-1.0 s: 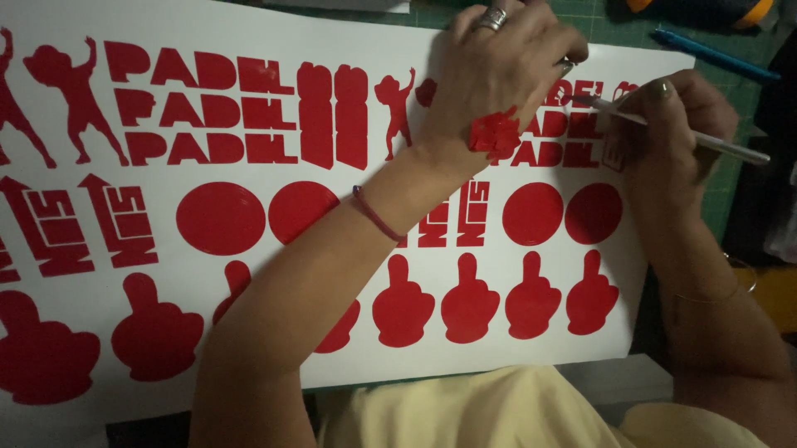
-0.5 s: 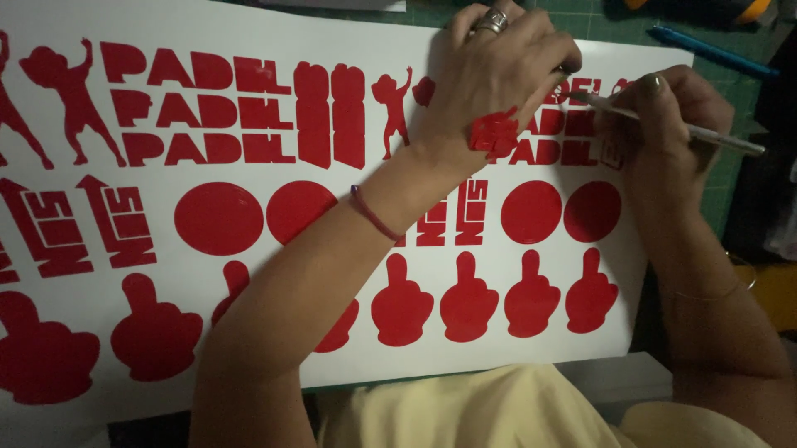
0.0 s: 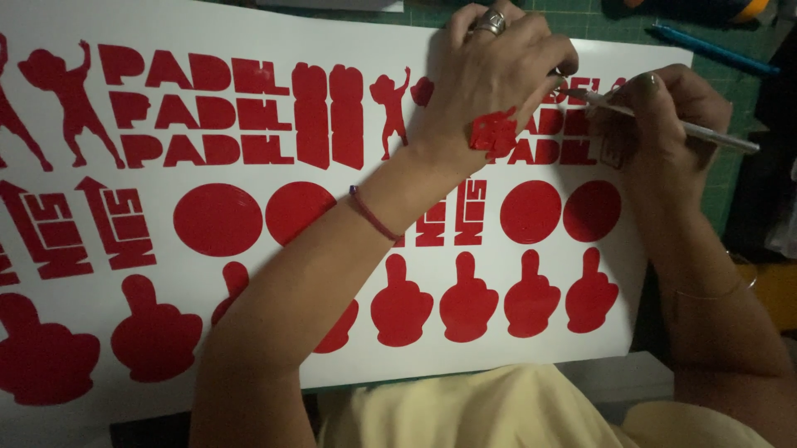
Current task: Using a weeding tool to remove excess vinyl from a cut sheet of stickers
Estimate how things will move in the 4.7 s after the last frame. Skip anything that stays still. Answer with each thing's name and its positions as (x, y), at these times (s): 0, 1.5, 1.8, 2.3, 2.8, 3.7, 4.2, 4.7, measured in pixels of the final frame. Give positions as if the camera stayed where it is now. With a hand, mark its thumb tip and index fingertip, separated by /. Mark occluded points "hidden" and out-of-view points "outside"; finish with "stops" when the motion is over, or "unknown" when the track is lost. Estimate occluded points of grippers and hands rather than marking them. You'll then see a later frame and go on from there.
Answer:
left hand: (544, 63)/(564, 66) (534, 61)/(560, 68) (538, 59)/(563, 69) (536, 61)/(558, 71) (552, 68)/(569, 66) (559, 68)/(562, 70) (561, 59)/(561, 54) (560, 61)/(558, 52)
right hand: (643, 76)/(619, 94) (653, 76)/(628, 97) (652, 74)/(626, 94) (647, 74)/(625, 93) (648, 76)/(627, 91) (658, 77)/(639, 90) (647, 77)/(623, 97) (644, 76)/(630, 96)

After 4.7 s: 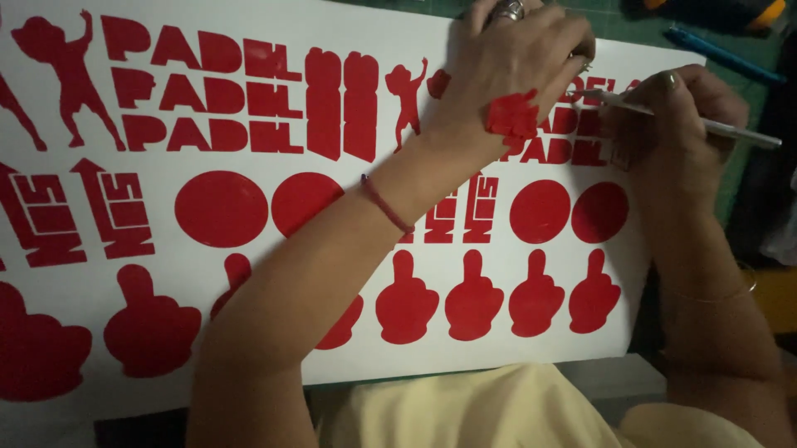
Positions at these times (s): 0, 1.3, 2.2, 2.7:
left hand: (579, 58)/(578, 50) (557, 68)/(575, 66) (567, 70)/(583, 67) (579, 58)/(579, 62)
right hand: (662, 78)/(645, 98) (658, 72)/(633, 95) (662, 72)/(643, 95) (678, 79)/(663, 103)

